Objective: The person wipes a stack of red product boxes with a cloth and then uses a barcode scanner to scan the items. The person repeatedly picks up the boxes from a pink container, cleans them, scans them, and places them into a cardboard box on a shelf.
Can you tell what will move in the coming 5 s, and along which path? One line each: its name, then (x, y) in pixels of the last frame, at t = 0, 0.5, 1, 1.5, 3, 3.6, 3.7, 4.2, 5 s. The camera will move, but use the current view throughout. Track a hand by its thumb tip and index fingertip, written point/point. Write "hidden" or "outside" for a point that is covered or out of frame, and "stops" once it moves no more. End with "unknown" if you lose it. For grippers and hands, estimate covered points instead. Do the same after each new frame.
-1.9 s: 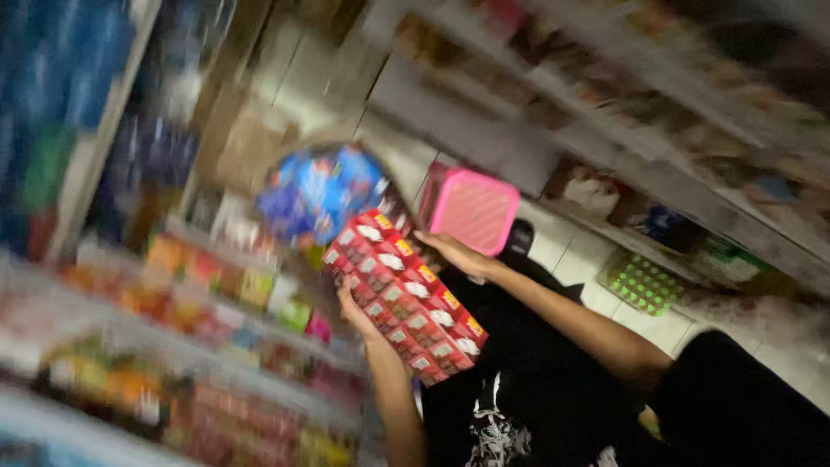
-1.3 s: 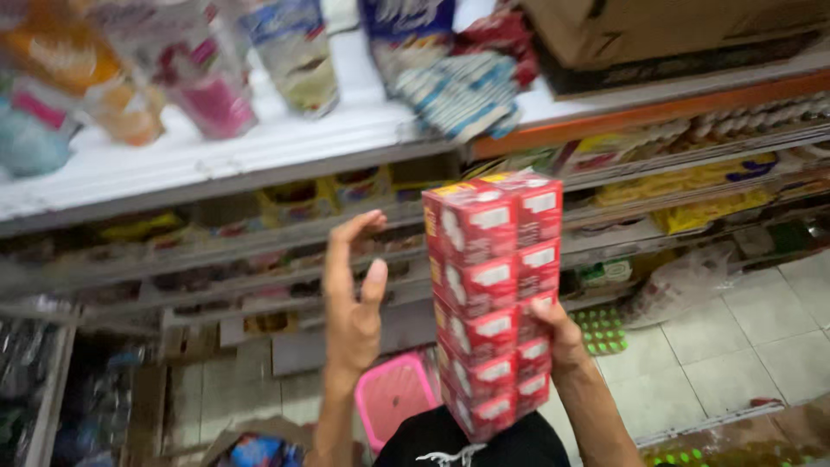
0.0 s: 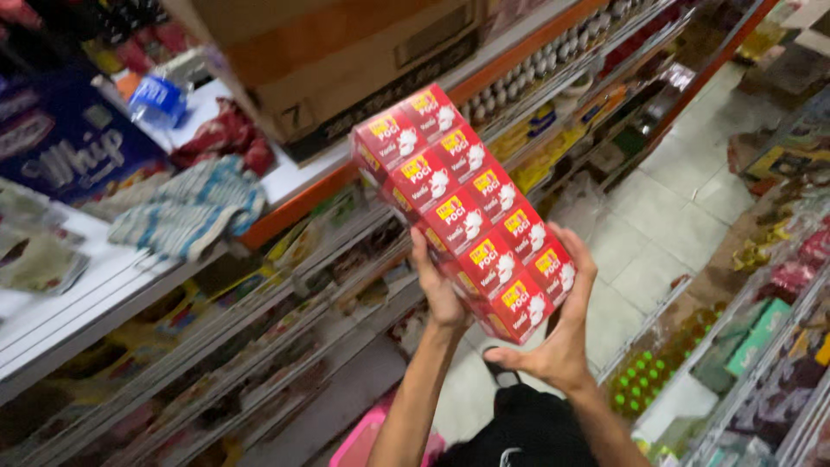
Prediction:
red multipack of Poci tea boxes: (467, 211) (629, 9) outside outside hidden hidden hidden hidden hidden
left hand: (410, 234)/(454, 205) (569, 31)/(592, 13) outside outside (493, 439)/(404, 411) outside outside outside outside
right hand: (490, 345)/(574, 232) (631, 140)/(734, 50) (694, 32)/outside outside (490, 387)/(437, 387) outside outside outside outside

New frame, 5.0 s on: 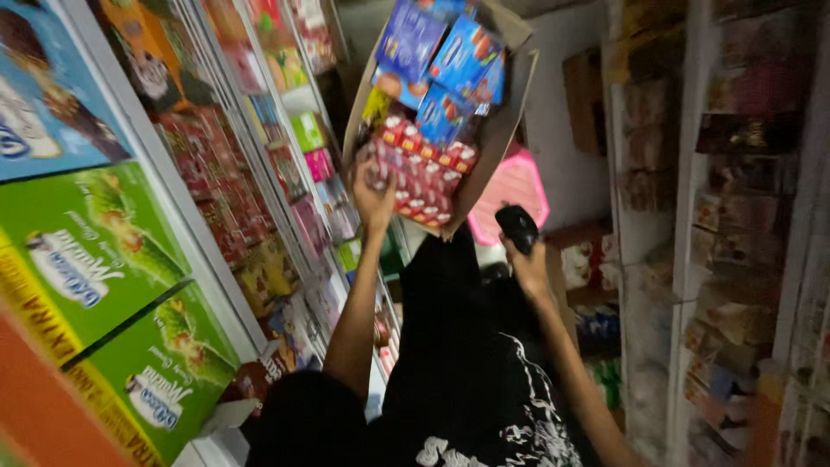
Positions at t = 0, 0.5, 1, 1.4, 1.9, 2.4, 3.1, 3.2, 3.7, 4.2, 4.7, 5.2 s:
red multipack of Poci tea boxes: (412, 185) outside outside outside outside outside outside outside outside outside outside outside
black handheld barcode scanner: (516, 227) (641, 319) outside outside outside outside outside outside outside outside outside outside
left hand: (394, 176)/(376, 161) (498, 290)/(508, 249) (714, 402)/(711, 332) outside/(746, 424) outside outside outside/(687, 441) outside/(669, 421) (633, 422)/(645, 360) (672, 386)/(685, 332) (709, 441)/(720, 392) (693, 437)/(706, 393)
right hand: (501, 239)/(504, 249) (570, 275)/(574, 259) (669, 433)/(714, 382) outside outside outside outside outside outside outside outside outside

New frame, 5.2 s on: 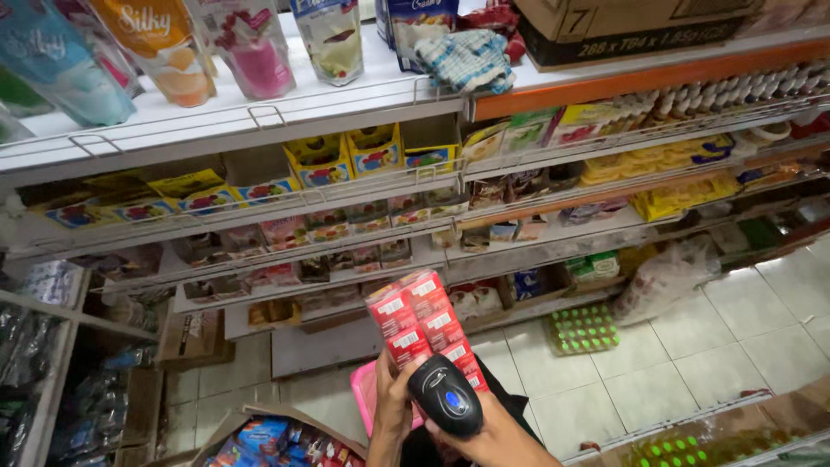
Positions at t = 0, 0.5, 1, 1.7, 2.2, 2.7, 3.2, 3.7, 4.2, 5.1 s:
red multipack of Poci tea boxes: (424, 332) (418, 331) (411, 342) (406, 327) (414, 319) (402, 329) (397, 330) (402, 313) (454, 300) (456, 249)
black handheld barcode scanner: (446, 394) (450, 406) (485, 388) (492, 373) (464, 400) (493, 386) (497, 393) (460, 416) (479, 394) (579, 396)
left hand: (420, 359)/(414, 333) (409, 351)/(400, 327) (404, 345)/(394, 320) (401, 335)/(390, 312) (406, 334)/(399, 315) (392, 335)/(383, 317) (382, 336)/(375, 316) (389, 317)/(378, 294) (422, 293)/(423, 270) (436, 261)/(425, 231)
right hand: (430, 428)/(427, 402) (434, 442)/(427, 404) (469, 423)/(465, 388) (475, 402)/(477, 395) (453, 434)/(449, 419) (480, 419)/(484, 410) (484, 423)/(484, 410) (449, 450)/(447, 429) (478, 426)/(482, 415) (562, 425)/(572, 424)

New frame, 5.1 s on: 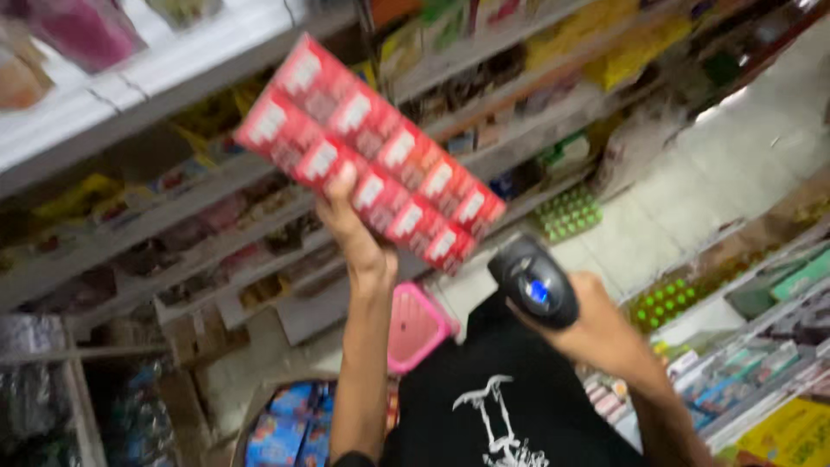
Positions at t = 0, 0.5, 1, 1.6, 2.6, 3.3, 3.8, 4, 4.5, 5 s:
red multipack of Poci tea boxes: (370, 158) (395, 180) (396, 168) (402, 169) (511, 205) (583, 103) (667, 11) outside outside outside
black handheld barcode scanner: (534, 282) (560, 298) (522, 328) (524, 314) (531, 324) (719, 247) (720, 192) (749, 145) outside outside
left hand: (345, 178)/(332, 147) (365, 198)/(360, 164) (371, 187)/(363, 161) (377, 192)/(382, 157) (506, 256)/(509, 205) (611, 218)/(586, 145) (694, 74)/(636, 24) outside outside outside
right hand: (520, 314)/(531, 309) (550, 331)/(564, 329) (530, 360)/(537, 352) (529, 344)/(537, 335) (589, 269)/(535, 248) (597, 253)/(602, 204) (616, 188)/(653, 152) (643, 133)/(696, 106) outside outside

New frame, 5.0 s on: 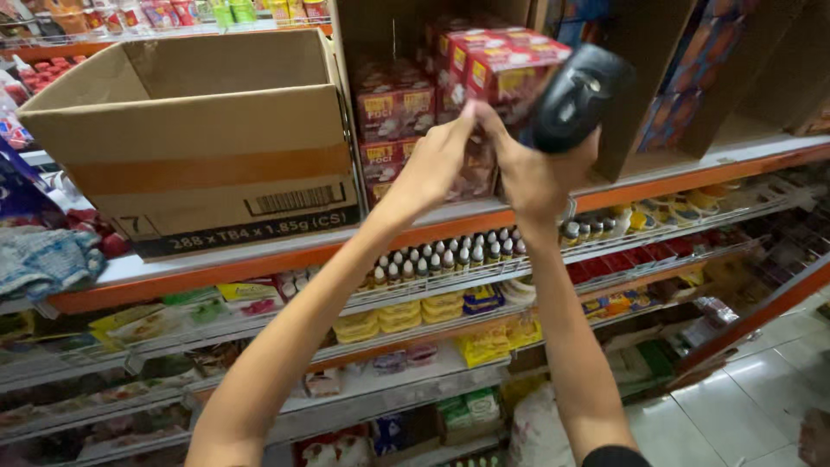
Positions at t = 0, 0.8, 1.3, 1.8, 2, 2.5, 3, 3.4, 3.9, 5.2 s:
black handheld barcode scanner: (577, 99) (508, 157) (289, 388) outside outside outside outside outside outside outside
left hand: (478, 109)/(480, 143) (459, 118)/(440, 55) (289, 422)/(273, 395) outside outside outside outside outside outside outside
right hand: (480, 108)/(541, 84) (471, 170)/(475, 156) (254, 412)/(272, 395) outside outside outside outside outside outside outside

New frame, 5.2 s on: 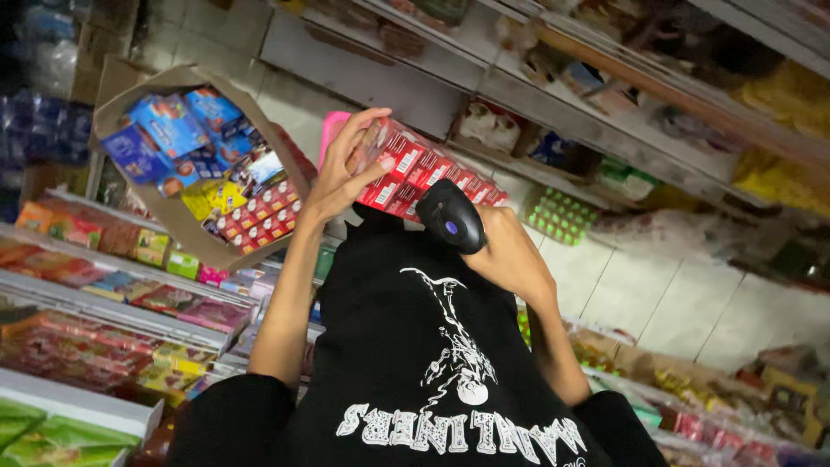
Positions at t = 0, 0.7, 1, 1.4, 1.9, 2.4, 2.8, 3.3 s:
red multipack of Poci tea boxes: (431, 178) (480, 191) (473, 189) (460, 190) (467, 197) (473, 194) (470, 193) (481, 199)
black handheld barcode scanner: (451, 217) (464, 243) (448, 246) (469, 237) (466, 238) (455, 255) (451, 256) (495, 247)
left hand: (393, 165)/(386, 114) (431, 169)/(431, 119) (431, 167)/(430, 117) (396, 163)/(396, 111) (387, 163)/(389, 111) (385, 156)/(387, 103) (381, 150)/(382, 100) (367, 144)/(378, 97)
right hand: (460, 242)/(465, 227) (477, 267)/(472, 251) (460, 271)/(461, 255) (477, 263)/(478, 245) (474, 261)/(476, 246) (465, 276)/(465, 259) (461, 280)/(458, 253) (497, 266)/(506, 255)

